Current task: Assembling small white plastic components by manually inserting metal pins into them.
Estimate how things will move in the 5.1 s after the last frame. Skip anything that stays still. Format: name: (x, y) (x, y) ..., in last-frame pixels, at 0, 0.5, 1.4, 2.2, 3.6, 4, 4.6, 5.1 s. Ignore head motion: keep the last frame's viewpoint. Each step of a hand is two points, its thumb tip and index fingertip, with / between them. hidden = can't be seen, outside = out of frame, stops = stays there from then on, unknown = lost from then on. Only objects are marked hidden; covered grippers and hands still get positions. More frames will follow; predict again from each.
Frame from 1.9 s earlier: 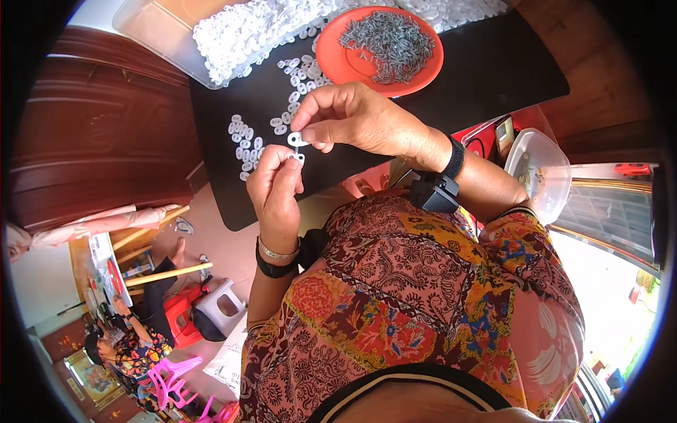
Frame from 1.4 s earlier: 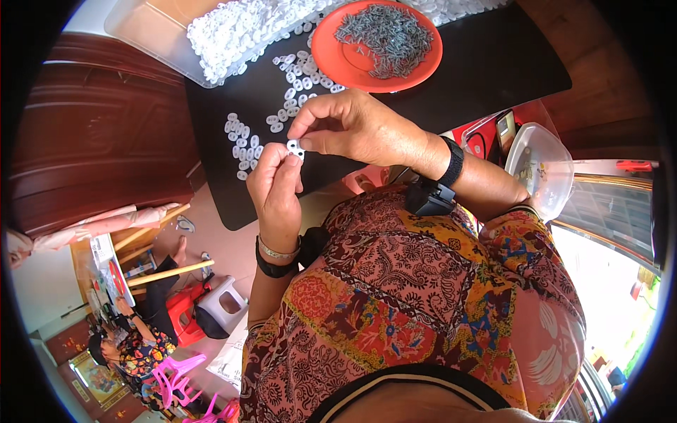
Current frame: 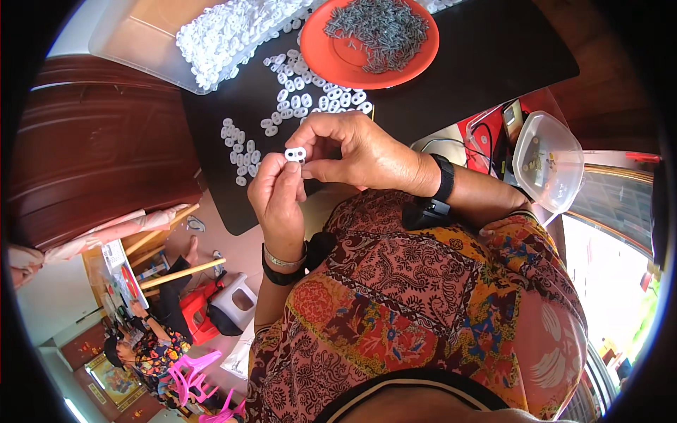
white oval plastic base: (296, 160) (303, 161) (310, 164) hidden hidden hidden hidden hidden
white two-hole plastic cap: (295, 153) (302, 155) (310, 162) hidden hidden hidden hidden hidden
handful of white plastic pieces: hidden hidden hidden hidden hidden hidden (245, 29) (263, 69)
left hand: (291, 161)/(296, 175) (292, 153)/(310, 160) (295, 164)/(303, 185) (284, 175)/(299, 186) (267, 190)/(281, 197) (267, 190)/(280, 196) (250, 182)/(263, 187) (253, 184)/(265, 187)
right hand: (306, 174)/(295, 157) (313, 172)/(298, 154) (316, 175)/(312, 162) (309, 148)/(296, 135) (325, 91)/(320, 86) (306, 81)/(299, 83) (265, 26)/(248, 33) (297, 51)/(276, 61)

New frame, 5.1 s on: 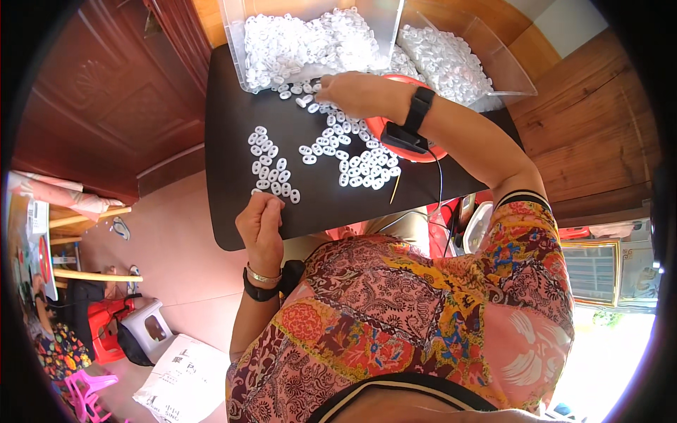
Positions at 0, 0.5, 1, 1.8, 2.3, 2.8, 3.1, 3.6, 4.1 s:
white oval plastic base: hidden hidden (311, 121) (337, 156) (345, 197) (344, 202) (325, 202) stops
left hand: (273, 200)/(281, 208) (274, 201)/(283, 208) (273, 202)/(282, 208) (317, 182)/(325, 188) (345, 199)/(342, 207) (343, 203)/(341, 212) (321, 202)/(323, 213) (320, 205)/(322, 214) (321, 208)/(322, 217)
right hand: (344, 100)/(320, 99) (333, 107)/(329, 107) (327, 121)/(323, 119) (348, 155)/(348, 156) (360, 199)/(360, 194) (375, 181)/(377, 178) (403, 117)/(399, 114) (394, 112)/(389, 109) (384, 124)/(383, 121)

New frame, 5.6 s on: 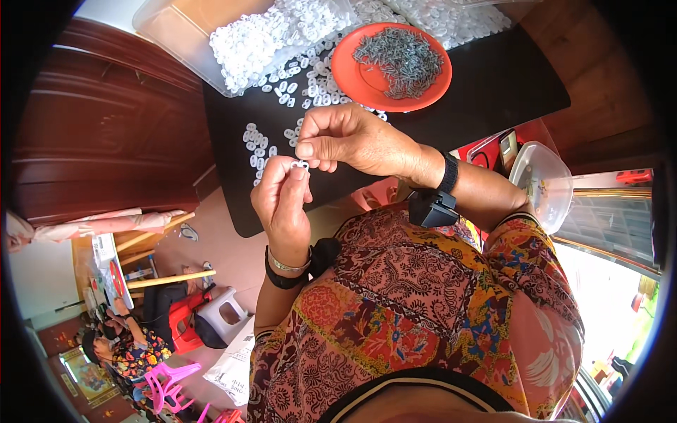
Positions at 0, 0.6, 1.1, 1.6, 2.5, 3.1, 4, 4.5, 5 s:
white oval plastic base: (300, 165) (304, 168) (307, 171) (295, 178) (279, 189) (293, 184) (303, 174) stops
small metal pin: (303, 159) (305, 163) (307, 168) (295, 175) (279, 184) (293, 177) (304, 166) (307, 169) hidden
white two-hole plastic cap: hidden hidden hidden hidden (294, 135) (292, 157) (306, 152) (307, 160) (305, 163)
left hand: (297, 166)/(304, 177) (300, 169)/(306, 180) (304, 170)/(309, 186) (307, 189)/(308, 201) (277, 191)/(283, 198) (287, 185)/(296, 191) (300, 175)/(305, 186) (305, 177)/(307, 190) (305, 175)/(310, 188)
right hand: (299, 150)/(305, 158) (301, 153)/(307, 159) (301, 161)/(308, 166) (303, 189)/(313, 188) (297, 132)/(298, 123) (290, 151)/(279, 151) (315, 149)/(309, 148) (317, 159)/(311, 154) (317, 162)/(310, 158)

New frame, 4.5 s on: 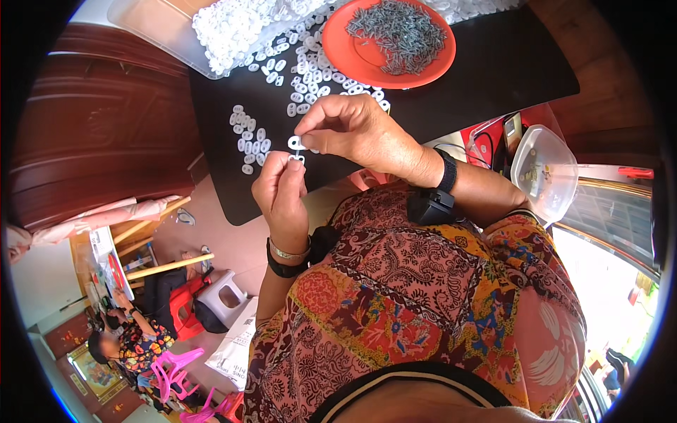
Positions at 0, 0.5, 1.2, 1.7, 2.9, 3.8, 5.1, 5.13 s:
white oval plastic base: (297, 159) (298, 155) (301, 151) (309, 151) (314, 159) hidden hidden hidden
white two-hole plastic cap: (296, 143) (294, 147) (300, 144) (309, 148) (314, 157) hidden hidden hidden
left hand: (295, 161)/(298, 175) (295, 159)/(301, 173) (296, 152)/(310, 155) (299, 149)/(316, 155) (300, 158)/(314, 174) (270, 175)/(290, 182) stops
right hand: (307, 141)/(300, 137) (307, 145)/(299, 141) (310, 160)/(298, 142) (316, 161)/(306, 147) (317, 172)/(307, 155) (369, 16)/outside (305, 77)/(302, 72) (304, 70)/(301, 65)

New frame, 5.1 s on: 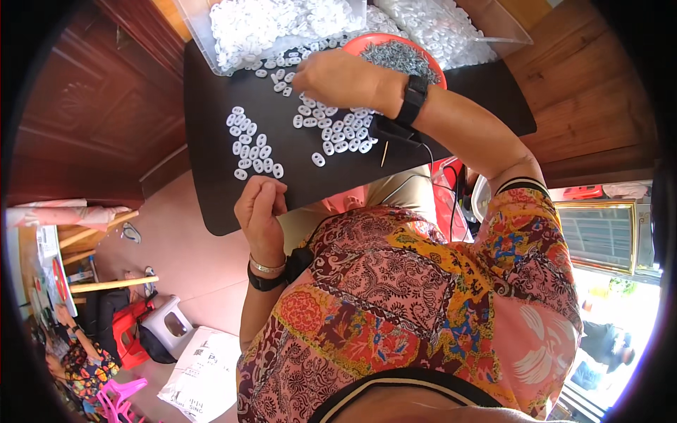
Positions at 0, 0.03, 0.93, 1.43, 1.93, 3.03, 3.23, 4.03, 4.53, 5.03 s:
white oval plastic base: hidden hidden (286, 96) (312, 155) (313, 166) (291, 176) (291, 176) (294, 179) (294, 176) (297, 167)
left hand: (266, 184)/(281, 191) (266, 185)/(281, 191) (268, 182)/(282, 189) (310, 159)/(313, 164) (312, 167)/(312, 172) (286, 175)/(293, 184) (286, 178)/(293, 185) (292, 181)/(297, 187) (292, 176)/(298, 184) (291, 168)/(299, 176)
right hand: (309, 95)/(307, 90) (310, 88)/(307, 83) (295, 95)/(290, 90) (321, 152)/(317, 144) (326, 162)/(324, 158) (377, 64)/(372, 61) (381, 68)/(377, 65) (374, 92)/(377, 89) (378, 88)/(377, 85) (384, 78)/(376, 75)

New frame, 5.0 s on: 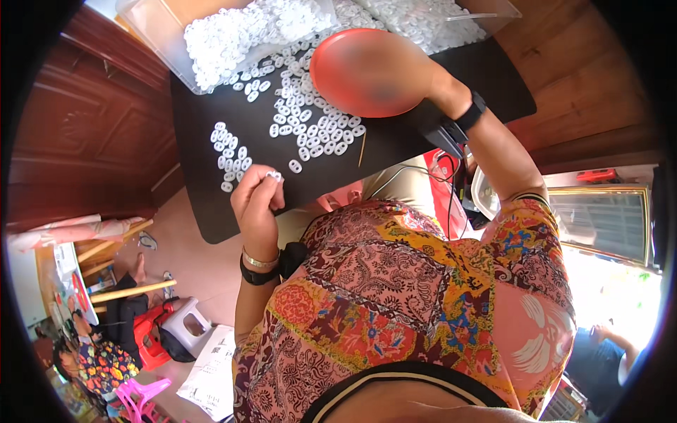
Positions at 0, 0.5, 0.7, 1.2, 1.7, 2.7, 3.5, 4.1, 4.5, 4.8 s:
white oval plastic base: (274, 176) (287, 174) (288, 173) (287, 174) (288, 175) (267, 180) (261, 180) stops
small metal pin: hidden (290, 164) (289, 167) (290, 169) (289, 172) (268, 175) (261, 175) stops
white two-hole plastic cap: (295, 166) (295, 166) (295, 166) (295, 166) (295, 166) (295, 166) (297, 169) (292, 160) (292, 160) (278, 145)
left hand: (269, 177)/(277, 184) (282, 175)/(288, 182) (284, 175)/(289, 184) (284, 177)/(287, 187) (287, 178)/(292, 187) (262, 182)/(269, 191) (256, 184)/(265, 187) stops
right hand: (356, 73)/(349, 71) (292, 153)/(295, 159) (292, 160)/(292, 165) (290, 162)/(294, 164) (289, 166)/(295, 167) (404, 33)/(404, 30) (301, 170)/(300, 163) (296, 162)/(292, 155) (292, 158)/(290, 153) (284, 147)/(280, 139)

